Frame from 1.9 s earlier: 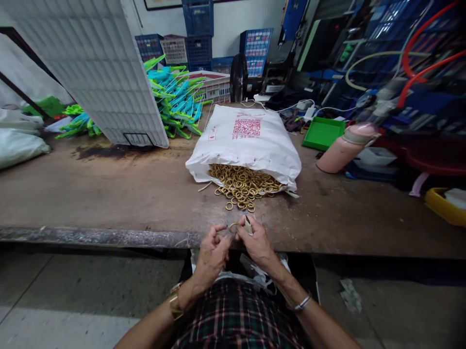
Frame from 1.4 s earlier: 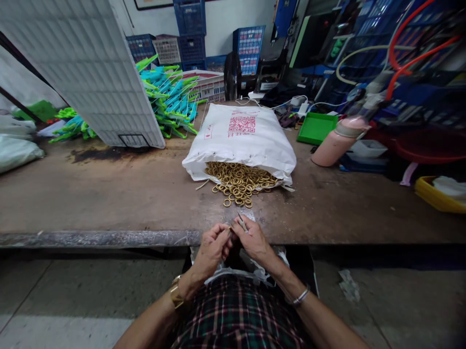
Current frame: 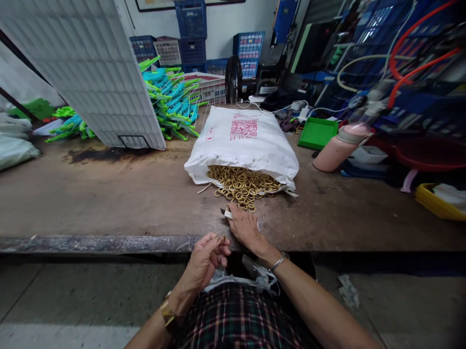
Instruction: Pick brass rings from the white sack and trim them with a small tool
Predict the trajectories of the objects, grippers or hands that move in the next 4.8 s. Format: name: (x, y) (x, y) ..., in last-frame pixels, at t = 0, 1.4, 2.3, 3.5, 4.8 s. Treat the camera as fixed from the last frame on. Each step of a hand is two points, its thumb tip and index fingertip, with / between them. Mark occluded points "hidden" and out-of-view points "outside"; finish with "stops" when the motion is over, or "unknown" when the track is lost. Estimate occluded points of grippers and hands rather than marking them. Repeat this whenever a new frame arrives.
small white-handled trimming knife: (227, 213) (238, 227) (237, 221) (234, 226) (242, 222)
brass ring: (230, 207) (227, 230) (225, 230) (233, 240) (221, 223)
left hand: (224, 236)/(224, 242) (228, 226)/(226, 232) (227, 229)/(227, 236) (232, 244)/(233, 254) (224, 225)/(228, 228)
right hand: (232, 215)/(230, 211) (231, 226)/(231, 228) (228, 224)/(229, 233) (239, 231)/(234, 229) (226, 222)/(225, 225)

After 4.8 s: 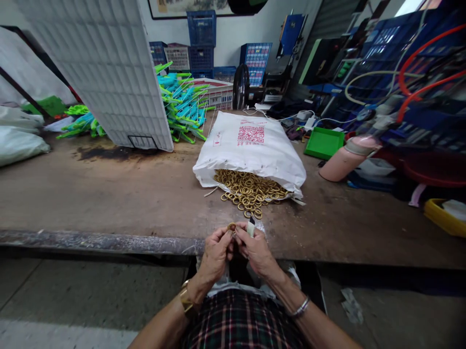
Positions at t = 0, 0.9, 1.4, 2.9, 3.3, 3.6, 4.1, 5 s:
small white-handled trimming knife: (250, 228) (243, 229) (244, 232) (242, 227) (239, 239) (235, 239) (235, 240) (261, 213)
brass ring: (232, 228) (232, 235) (232, 235) (231, 236) (229, 234) (229, 235) (228, 236) hidden
left hand: (234, 230)/(236, 233) (234, 233)/(233, 241) (230, 232)/(228, 241) (231, 237)/(231, 247) (228, 233)/(226, 243) (228, 235)/(226, 244) (227, 237)/(224, 247) (224, 233)/(224, 242)
right hand: (235, 226)/(233, 230) (235, 231)/(236, 240) (236, 232)/(236, 239) (230, 227)/(233, 242) (236, 238)/(232, 242) (240, 245)/(230, 240) (240, 247)/(230, 242) (264, 216)/(262, 213)

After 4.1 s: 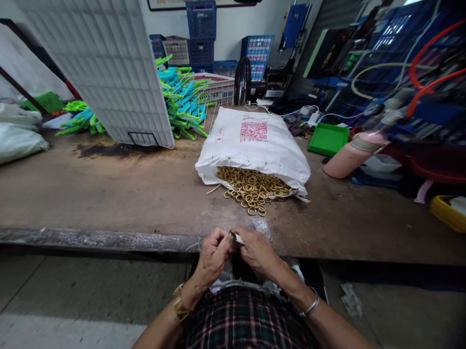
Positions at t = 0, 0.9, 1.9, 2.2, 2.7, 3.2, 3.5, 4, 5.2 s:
small white-handled trimming knife: (239, 238) (265, 211) (248, 224) stops
brass ring: hidden (259, 212) (236, 232) stops
left hand: (232, 235)/(229, 245) (228, 231)/(228, 240) (235, 230)/(237, 233) (235, 232)/(237, 236) (235, 232)/(233, 239) (235, 230)/(235, 239) (236, 231)/(236, 239) (234, 230)/(233, 238) (232, 231)/(233, 236)
right hand: (244, 245)/(234, 240) (268, 213)/(265, 211) (238, 223)/(241, 237) stops

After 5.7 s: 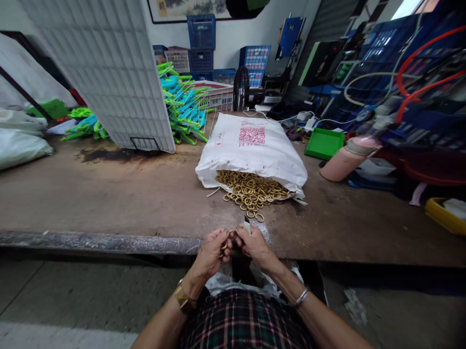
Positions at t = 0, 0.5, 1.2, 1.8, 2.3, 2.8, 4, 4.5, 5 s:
small white-handled trimming knife: (246, 226) (244, 227) (246, 225) (236, 238) (263, 216) (261, 214) (243, 224) stops
brass ring: (259, 218) (259, 218) (259, 218) (259, 218) (259, 216) (257, 218) (232, 229) stops
right hand: (235, 228)/(237, 238) (232, 230)/(235, 239) (237, 228)/(238, 239) (242, 241)/(236, 239) (260, 216)/(262, 212) (263, 218)/(262, 215) (235, 226)/(239, 238) (234, 227)/(236, 233) (232, 224)/(234, 234)

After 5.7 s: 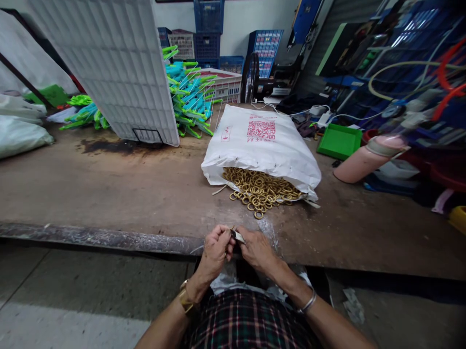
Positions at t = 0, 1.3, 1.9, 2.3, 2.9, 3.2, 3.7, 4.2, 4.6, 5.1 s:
small white-handled trimming knife: (239, 237) (231, 207) (246, 224) (250, 232) (249, 223) (246, 224) (245, 229) (239, 235) (238, 237) (245, 236)
brass ring: (233, 196) hidden (239, 225) (241, 233) (239, 230) (237, 231) (235, 230) (236, 236) (235, 239) (240, 243)
handful of brass rings: hidden (220, 251) (226, 249) (232, 245) (229, 247) (228, 247) (226, 249) (228, 253) (229, 256) (232, 261)
left hand: (231, 229)/(231, 235) (228, 236)/(228, 236) (234, 231)/(229, 236) (239, 229)/(237, 235) (239, 228)/(237, 232) (237, 229)/(236, 235) (234, 229)/(231, 233) (236, 232)/(232, 238) (235, 234)/(232, 241) (238, 239)/(235, 245)
right hand: (244, 241)/(236, 238) (235, 209)/(236, 205) (240, 224)/(241, 224) (242, 229)/(243, 233) (240, 224)/(242, 237) (239, 227)/(240, 236) (243, 231)/(240, 237) (245, 240)/(236, 235) (246, 242)/(238, 237) (251, 243)/(242, 238)

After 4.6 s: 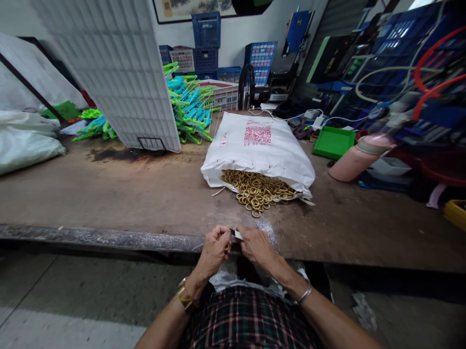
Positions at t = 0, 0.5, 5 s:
small white-handled trimming knife: (237, 235) (243, 233) (301, 234)
left hand: (233, 230)/(230, 237) (235, 233)/(233, 240) (258, 179)/(253, 178)
right hand: (245, 240)/(237, 235) (249, 240)/(240, 235) (303, 232)/(298, 229)

